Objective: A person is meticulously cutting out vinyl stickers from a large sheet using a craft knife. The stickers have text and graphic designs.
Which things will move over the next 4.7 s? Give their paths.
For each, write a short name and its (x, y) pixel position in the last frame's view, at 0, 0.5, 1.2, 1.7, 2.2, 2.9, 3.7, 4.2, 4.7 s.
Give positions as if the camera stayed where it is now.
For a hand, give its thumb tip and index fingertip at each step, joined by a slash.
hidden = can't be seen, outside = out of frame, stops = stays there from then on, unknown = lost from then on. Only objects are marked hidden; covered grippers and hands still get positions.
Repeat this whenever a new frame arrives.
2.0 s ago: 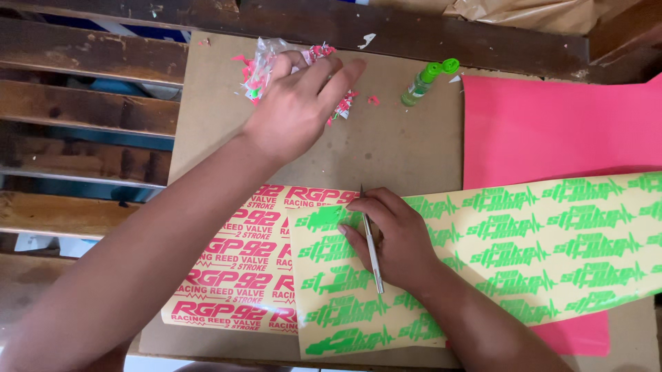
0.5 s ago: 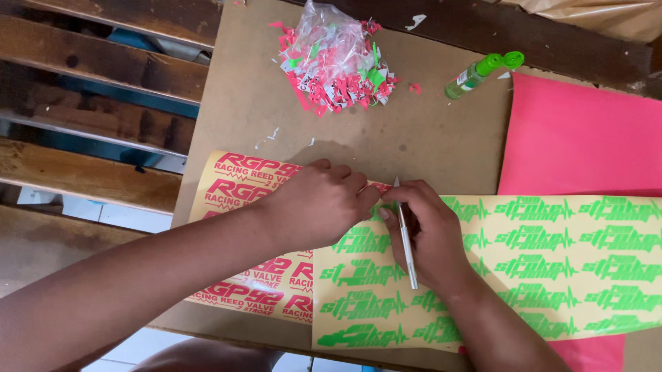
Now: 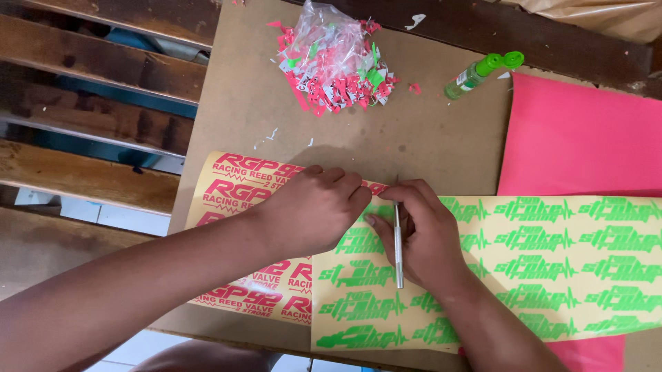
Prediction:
small green vinyl scrap: hidden (360, 209) (357, 208) (357, 207) (356, 208) (354, 207) (348, 207) (347, 207) (341, 206)
left hand: (343, 204)/(345, 204) (345, 202)/(342, 202) (345, 203)/(337, 205) (343, 206)/(334, 207) (342, 204)/(335, 206) (340, 206)/(333, 206) (336, 206)/(330, 208) (332, 202)/(330, 203) (326, 201)/(323, 203)

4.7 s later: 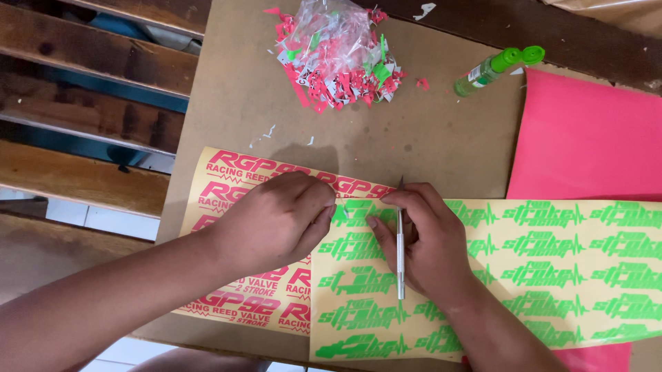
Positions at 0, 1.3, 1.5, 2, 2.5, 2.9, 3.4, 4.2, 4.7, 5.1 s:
silver craft knife: (400, 246) (397, 245) (397, 245) (397, 245) (399, 244) (403, 246) (401, 245) (430, 265) (426, 258) (425, 257)
small green vinyl scrap: (343, 211) (334, 205) (338, 199) hidden hidden hidden (386, 75) hidden hidden hidden
left hand: (328, 205)/(324, 208) (320, 194)/(315, 195) (332, 186)/(327, 187) (352, 171)/(346, 174) (389, 71)/(394, 72) (356, 58)/(369, 51) (378, 105)/(379, 32) (350, 250)/(356, 190) (344, 249)/(374, 201) (342, 253)/(370, 199)
right hand: (375, 216)/(383, 204) (372, 216)/(382, 204) (370, 217)/(381, 204) (373, 216)/(381, 202) (374, 220)/(386, 205) (378, 220)/(390, 203) (375, 223)/(386, 207) (399, 229)/(408, 222) (380, 230)/(395, 232) (379, 230)/(388, 230)

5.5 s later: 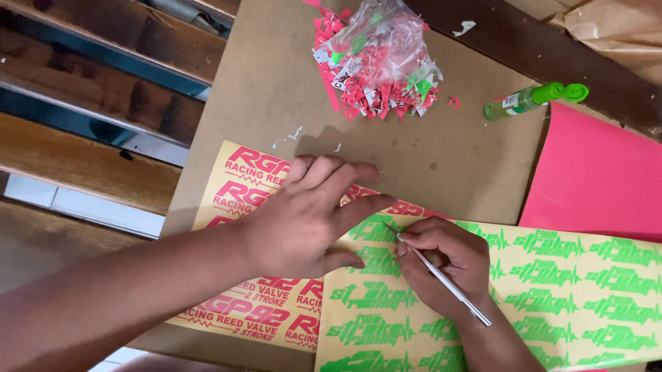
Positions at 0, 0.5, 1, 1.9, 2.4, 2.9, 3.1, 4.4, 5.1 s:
left hand: (366, 266)/(389, 198) (366, 266)/(386, 205) (364, 269)/(381, 209) (360, 268)/(359, 236) (353, 227)/(353, 220) (362, 245)/(362, 211) (362, 245)/(360, 210) (375, 243)/(363, 208) (373, 245)/(358, 210)

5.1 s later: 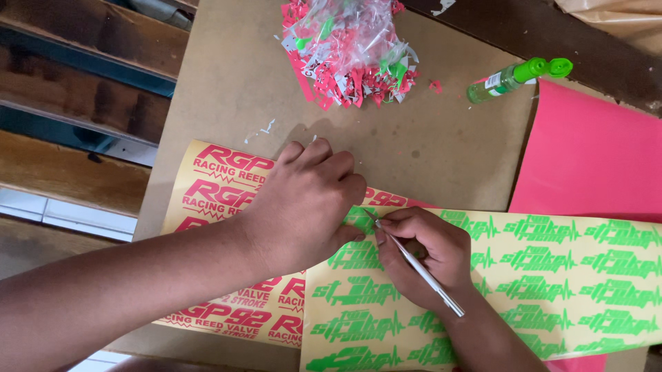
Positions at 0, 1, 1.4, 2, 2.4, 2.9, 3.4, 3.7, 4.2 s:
silver craft knife: (416, 263) (418, 262) (418, 263) (420, 266) (428, 276) (424, 280) (413, 284) stops
left hand: (357, 239)/(338, 203) (343, 213)/(358, 184) (341, 198)/(379, 185) (330, 196)/(385, 173) (337, 196)/(393, 170) (341, 193)/(396, 171) (348, 195)/(399, 167) (345, 198)/(399, 167) (355, 202)/(404, 165)
right hand: (378, 233)/(383, 233) (382, 232)/(386, 228) (384, 231)/(386, 228) (383, 233)/(385, 230) (391, 242)/(393, 240) (385, 246)/(390, 247) (377, 256)/(378, 249) stops

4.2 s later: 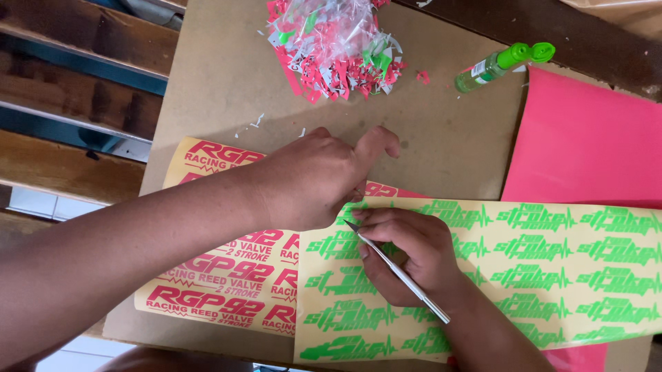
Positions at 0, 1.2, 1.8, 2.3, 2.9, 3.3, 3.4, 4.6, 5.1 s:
silver craft knife: (398, 272) (402, 277) (415, 270) (418, 265) (412, 262) stops
left hand: (345, 194)/(392, 155) (353, 54)/(423, 1) (373, 102)/(398, 11) (342, 234)/(371, 140) (347, 233)/(361, 139) (348, 232)/(359, 139) (348, 232)/(359, 138) (344, 231)/(357, 140) (343, 231)/(357, 147)
right hand: (362, 244)/(363, 241) (368, 247)/(367, 245) (377, 244)/(376, 239) (375, 229)/(383, 232) (374, 220)/(383, 234) stops

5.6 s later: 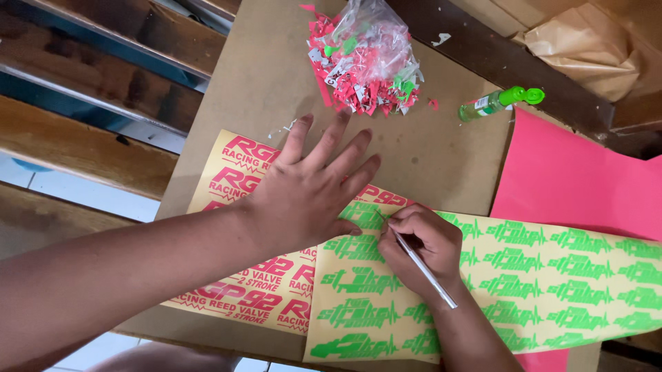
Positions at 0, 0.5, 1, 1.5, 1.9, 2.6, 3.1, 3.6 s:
silver craft knife: (421, 263) (418, 262) (419, 262) (455, 250) (451, 250) (446, 249) (402, 245) (404, 247)
left hand: (359, 233)/(376, 156) (358, 232)/(376, 158) (358, 233)/(378, 157) (366, 221)/(373, 203) (372, 206)/(368, 201) (385, 166)/(375, 163) (386, 64)/(413, 51) (379, 89)/(413, 37)
right hand: (385, 224)/(394, 232) (383, 222)/(391, 235) (388, 221)/(395, 235) (416, 210)/(423, 216) (412, 208)/(419, 212) (409, 210)/(416, 214) (355, 229)/(391, 219) (356, 231)/(394, 223)

